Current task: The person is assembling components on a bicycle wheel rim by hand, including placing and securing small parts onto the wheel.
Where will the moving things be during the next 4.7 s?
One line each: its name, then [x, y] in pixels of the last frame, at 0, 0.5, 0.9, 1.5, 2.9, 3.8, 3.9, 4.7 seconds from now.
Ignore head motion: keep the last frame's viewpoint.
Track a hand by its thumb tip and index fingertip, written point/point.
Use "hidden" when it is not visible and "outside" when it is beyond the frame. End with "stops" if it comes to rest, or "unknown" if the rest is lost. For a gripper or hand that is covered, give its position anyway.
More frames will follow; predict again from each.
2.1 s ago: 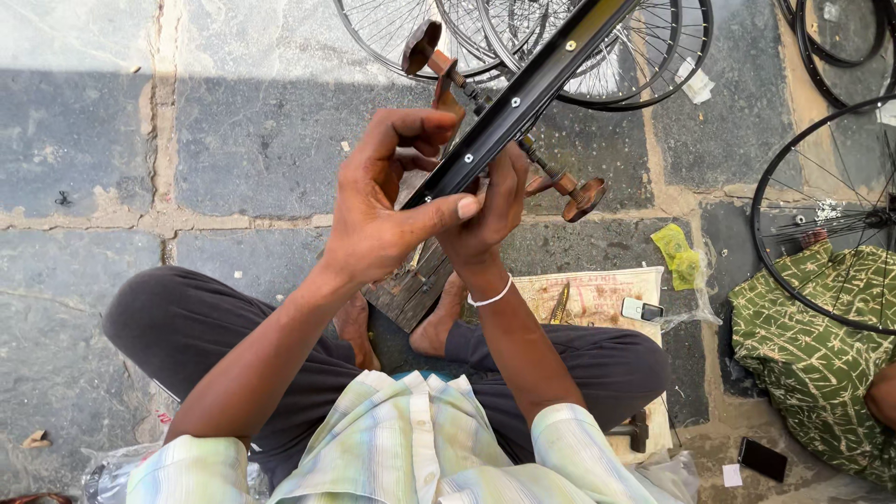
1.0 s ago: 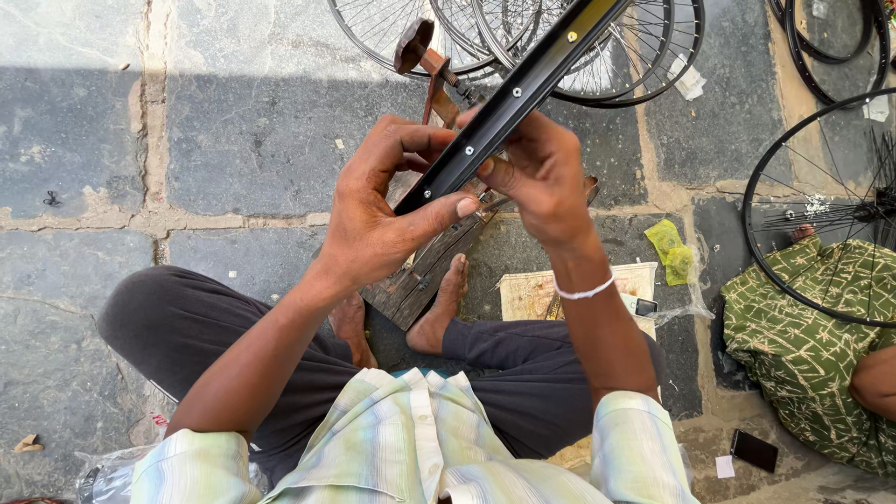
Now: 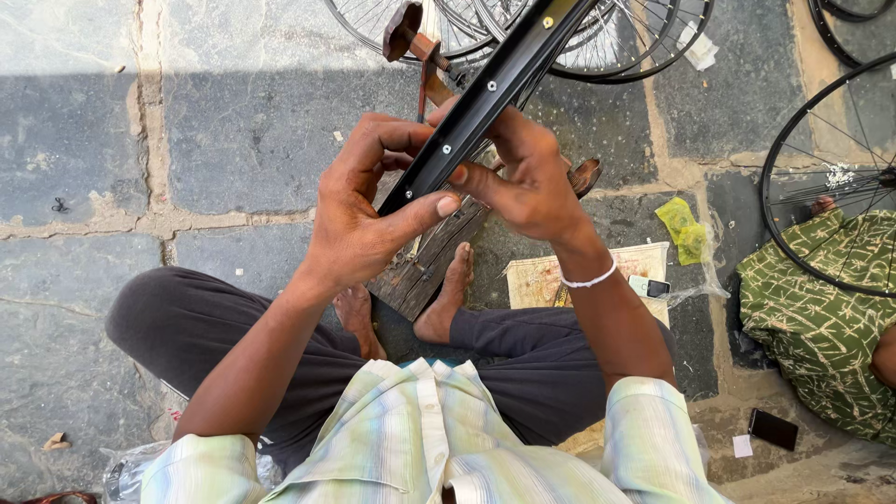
black spoked bicycle wheel: [493, 90] [491, 89] [497, 112] [502, 117] [498, 98] stops
small round metal spoke wrench: [476, 182] [479, 177] [477, 148] [482, 140] hidden hidden hidden hidden
left hand: [452, 204]/[433, 137] [454, 196]/[432, 123] [458, 203]/[444, 140] [456, 203]/[441, 135] [461, 207]/[446, 131] [463, 211]/[451, 140] [464, 207]/[451, 142] [470, 196]/[452, 118]
right hand: [446, 170]/[444, 130] [474, 181]/[485, 175] [466, 165]/[479, 146] [465, 165]/[489, 139] [430, 133]/[447, 108] [455, 175]/[437, 113] [468, 172]/[444, 117] [471, 177]/[475, 117]

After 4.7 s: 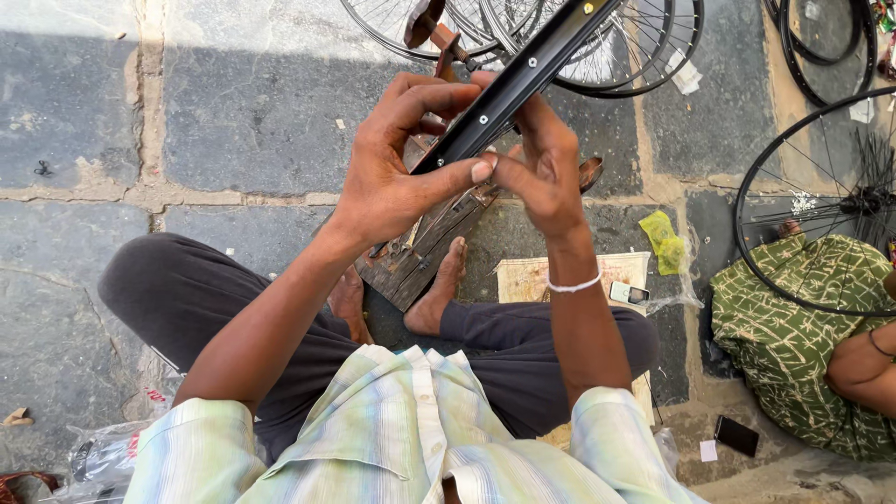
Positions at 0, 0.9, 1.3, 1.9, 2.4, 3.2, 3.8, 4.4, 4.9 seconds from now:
black spoked bicycle wheel: [515, 81] [519, 76] [529, 70] [523, 86] [512, 97] [442, 153] [424, 169] stops
left hand: [482, 172]/[470, 92] [482, 176]/[466, 84] [483, 182]/[472, 104] [485, 184]/[479, 115] [493, 174]/[484, 95] [334, 192]/[344, 194] [353, 220]/[356, 220] [392, 237]/[379, 224] [397, 229]/[385, 219]
right hand: [482, 154]/[491, 95] [485, 126]/[497, 105] [470, 152]/[478, 92] [474, 155]/[466, 91] [474, 124]/[505, 104] [490, 240]/[486, 247] [419, 225]/[424, 214] [412, 213]/[416, 204] [415, 216]/[418, 208]

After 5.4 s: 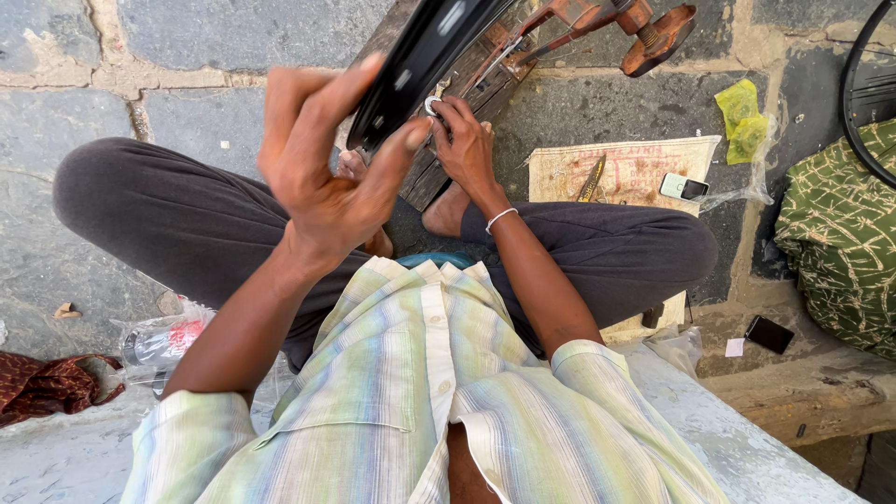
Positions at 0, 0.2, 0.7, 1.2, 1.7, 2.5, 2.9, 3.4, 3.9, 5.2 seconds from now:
black spoked bicycle wheel: [427, 53] [447, 37] [421, 62] [452, 43] outside outside outside outside outside outside
small round metal spoke wrench: [433, 106] [432, 108] [431, 111] [430, 134] hidden hidden hidden hidden hidden hidden
left hand: [411, 131]/[368, 82] [450, 79]/outside [402, 148]/[388, 132] [377, 184]/[350, 128] [459, 146]/[420, 26] [473, 130]/outside [487, 107]/outside [488, 119]/outside [497, 124]/outside [460, 164]/[415, 44]
right hand: [428, 125]/[434, 109] [422, 128]/[436, 110] [429, 126]/[434, 113] [432, 157]/[440, 133] [454, 103]/outside [473, 44]/outside [432, 24]/outside [471, 51]/outside [446, 34]/outside [432, 91]/[474, 22]

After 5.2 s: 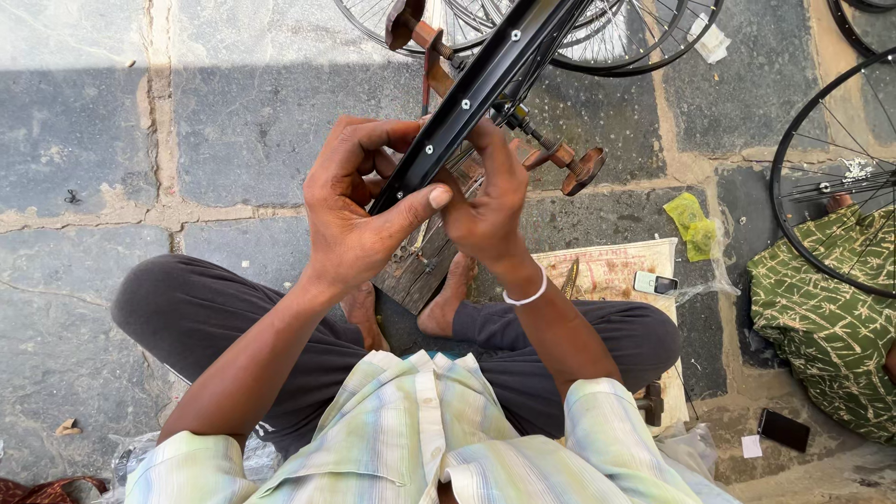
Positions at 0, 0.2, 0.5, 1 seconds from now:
left hand: [445, 190]/[417, 127] [451, 185]/[417, 110] [459, 180]/[443, 104] [459, 168]/[434, 93]
right hand: [429, 161]/[452, 121] [423, 141]/[460, 127] [450, 146]/[464, 117] [430, 168]/[455, 135]

